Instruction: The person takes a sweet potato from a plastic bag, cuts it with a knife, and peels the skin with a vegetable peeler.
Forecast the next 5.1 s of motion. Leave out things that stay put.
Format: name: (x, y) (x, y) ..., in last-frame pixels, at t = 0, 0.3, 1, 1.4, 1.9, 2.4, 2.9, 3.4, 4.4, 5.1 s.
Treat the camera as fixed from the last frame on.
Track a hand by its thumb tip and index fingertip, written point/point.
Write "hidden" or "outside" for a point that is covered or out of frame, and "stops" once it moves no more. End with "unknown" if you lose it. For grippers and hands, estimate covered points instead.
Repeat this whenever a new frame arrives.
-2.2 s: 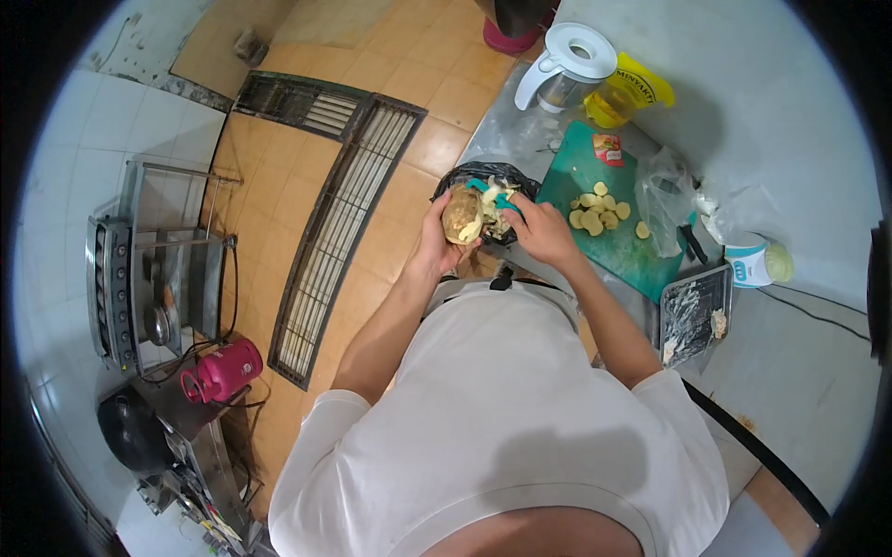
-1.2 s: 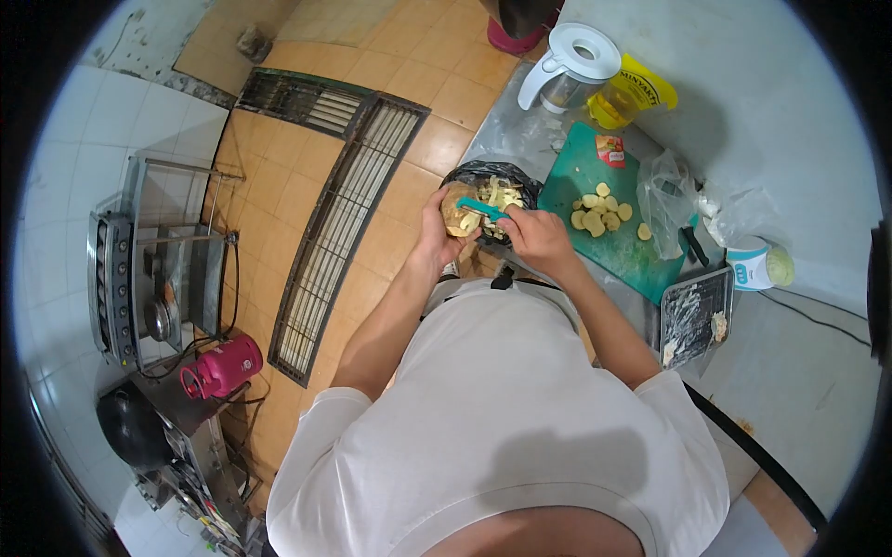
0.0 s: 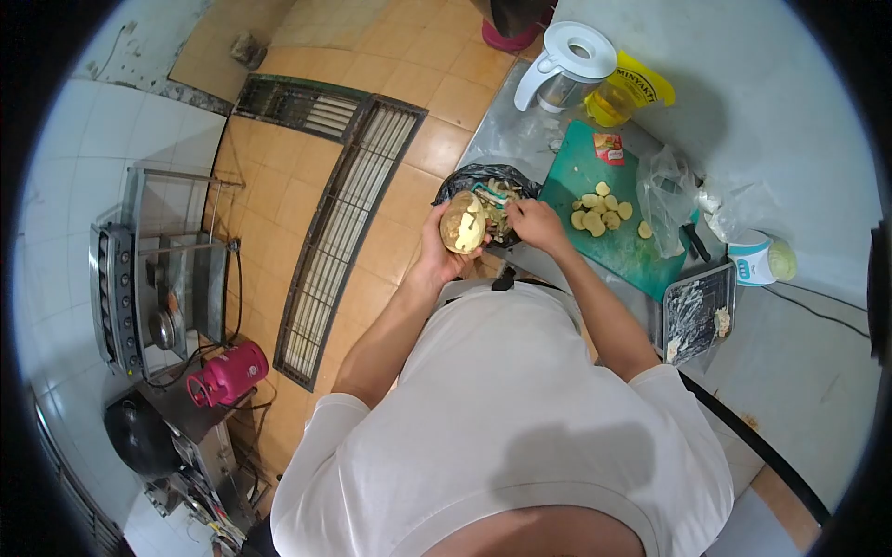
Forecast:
teal vegetable peeler: (496, 201) (501, 213) (475, 207) (479, 201) (488, 209) (511, 220) (480, 209) (473, 207) (505, 218) (476, 222)
right hand: (505, 205)/(515, 217) (507, 203)/(507, 238) (493, 220)/(505, 221) (496, 214)/(508, 222) (493, 216)/(505, 227) (516, 211)/(506, 235) (495, 227)/(506, 225) (487, 221)/(501, 225) (509, 208)/(507, 240) (494, 234)/(509, 234)

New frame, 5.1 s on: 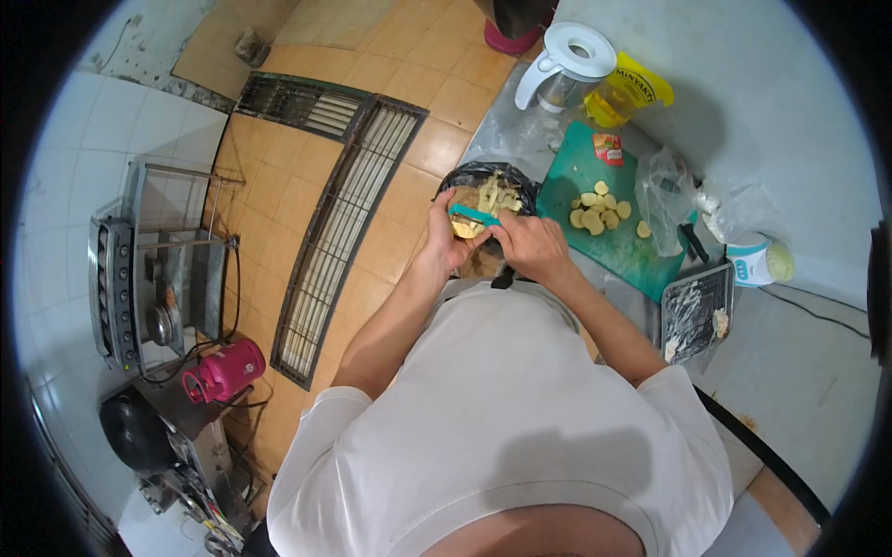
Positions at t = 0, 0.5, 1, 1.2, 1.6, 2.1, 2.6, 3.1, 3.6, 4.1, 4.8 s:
partly peeled sweet potato: (467, 213) (473, 223) (464, 229) (453, 229) (462, 213) (466, 224) (465, 227) (466, 220) (463, 224) (453, 219) (463, 223)
teal vegetable peeler: (477, 216) (485, 197) (495, 192) (498, 190) (474, 208) (479, 193) (491, 195) (486, 196) (481, 191) (509, 217) (484, 203)
left hand: (450, 188)/(478, 194) (456, 198)/(479, 205) (451, 208)/(477, 215) (438, 208)/(465, 215) (446, 190)/(476, 200) (450, 200)/(478, 211) (450, 207)/(477, 213) (452, 193)/(480, 204) (446, 202)/(478, 208) (434, 201)/(469, 206) (447, 198)/(480, 209)
right hand: (494, 229)/(509, 228) (500, 211)/(509, 216) (506, 207)/(515, 207) (505, 206)/(520, 203) (494, 219)/(507, 225) (495, 206)/(507, 213) (503, 202)/(514, 202) (500, 210)/(511, 219) (496, 202)/(508, 212) (508, 203)/(508, 231) (499, 215)/(512, 220)

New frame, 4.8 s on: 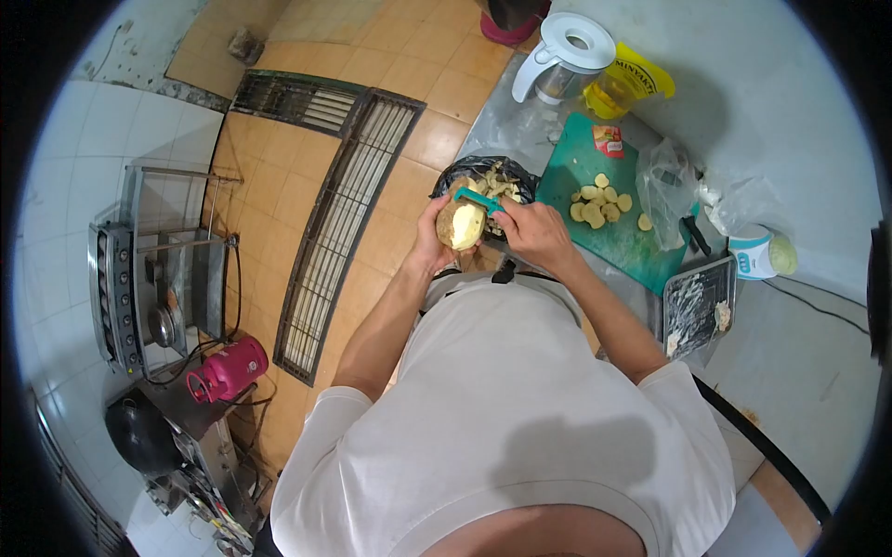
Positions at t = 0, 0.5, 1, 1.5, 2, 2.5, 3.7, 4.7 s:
partly peeled sweet potato: (461, 220) (457, 227) (459, 227) (452, 211) (452, 214) (465, 228) (480, 221) (454, 219)
teal vegetable peeler: (482, 201) (474, 194) (491, 199) (467, 216) (466, 209) (486, 197) (493, 187) (493, 196)
left hand: (444, 195)/(478, 205) (441, 204)/(471, 211) (438, 211)/(474, 212) (426, 197)/(458, 194) (428, 197)/(459, 196) (444, 209)/(474, 209) (456, 200)/(486, 202) (438, 198)/(461, 200)
right hand: (497, 212)/(511, 217) (490, 208)/(502, 212) (498, 206)/(505, 219) (481, 230)/(494, 226) (481, 225)/(492, 227) (496, 212)/(504, 217) (504, 204)/(514, 212) (501, 214)/(506, 214)

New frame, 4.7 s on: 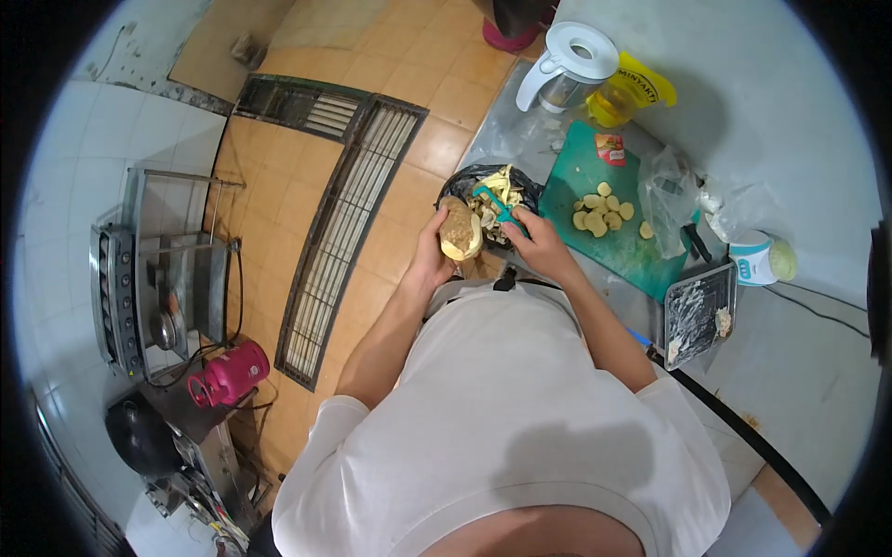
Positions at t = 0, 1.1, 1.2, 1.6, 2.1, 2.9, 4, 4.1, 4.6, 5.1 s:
partly peeled sweet potato: (459, 228) (470, 214) (466, 214) (459, 215) (460, 210) (474, 217) (485, 217) (479, 217) (475, 206) (469, 216)
teal vegetable peeler: (498, 206) (482, 206) (477, 204) (466, 199) (474, 205) (483, 188) (497, 192) (499, 194) (488, 209) (480, 197)
left hand: (443, 208)/(465, 209) (446, 186)/(478, 195) (443, 187)/(473, 194) (434, 186)/(463, 194) (437, 184)/(469, 190) (450, 190)/(477, 195) (467, 192)/(495, 199) (461, 193)/(489, 200) (454, 180)/(482, 185) (450, 190)/(477, 197)
right hand: (506, 224)/(510, 224) (498, 220)/(513, 227) (496, 219)/(508, 226) (485, 214)/(501, 218) (496, 219)/(510, 225) (500, 204)/(514, 215) (509, 207)/(519, 216) (508, 207)/(518, 215) (502, 228)/(511, 224) (494, 213)/(508, 217)

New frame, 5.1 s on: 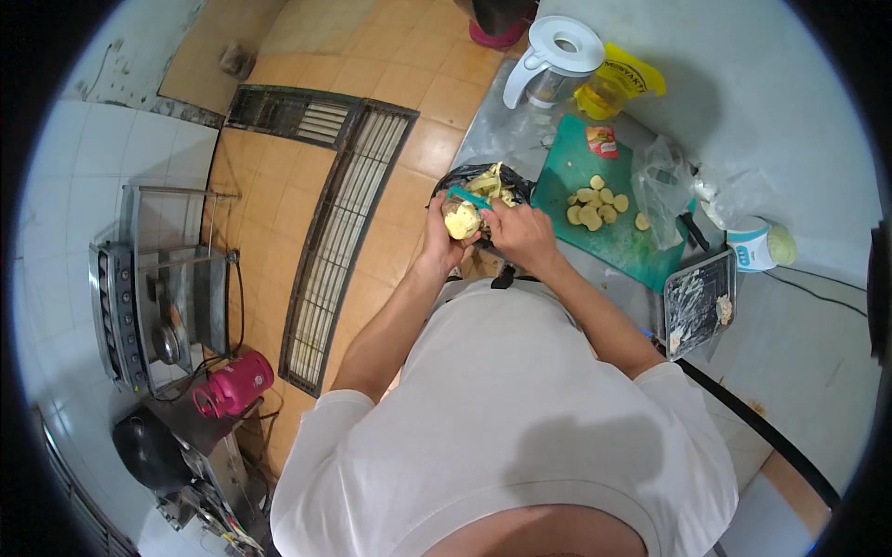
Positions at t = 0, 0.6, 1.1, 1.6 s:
teal vegetable peeler: (471, 198) (497, 213) (476, 210) (469, 206)
left hand: (441, 192)/(468, 198) (438, 207)/(472, 209) (438, 201)/(474, 206) (438, 209)/(466, 214)

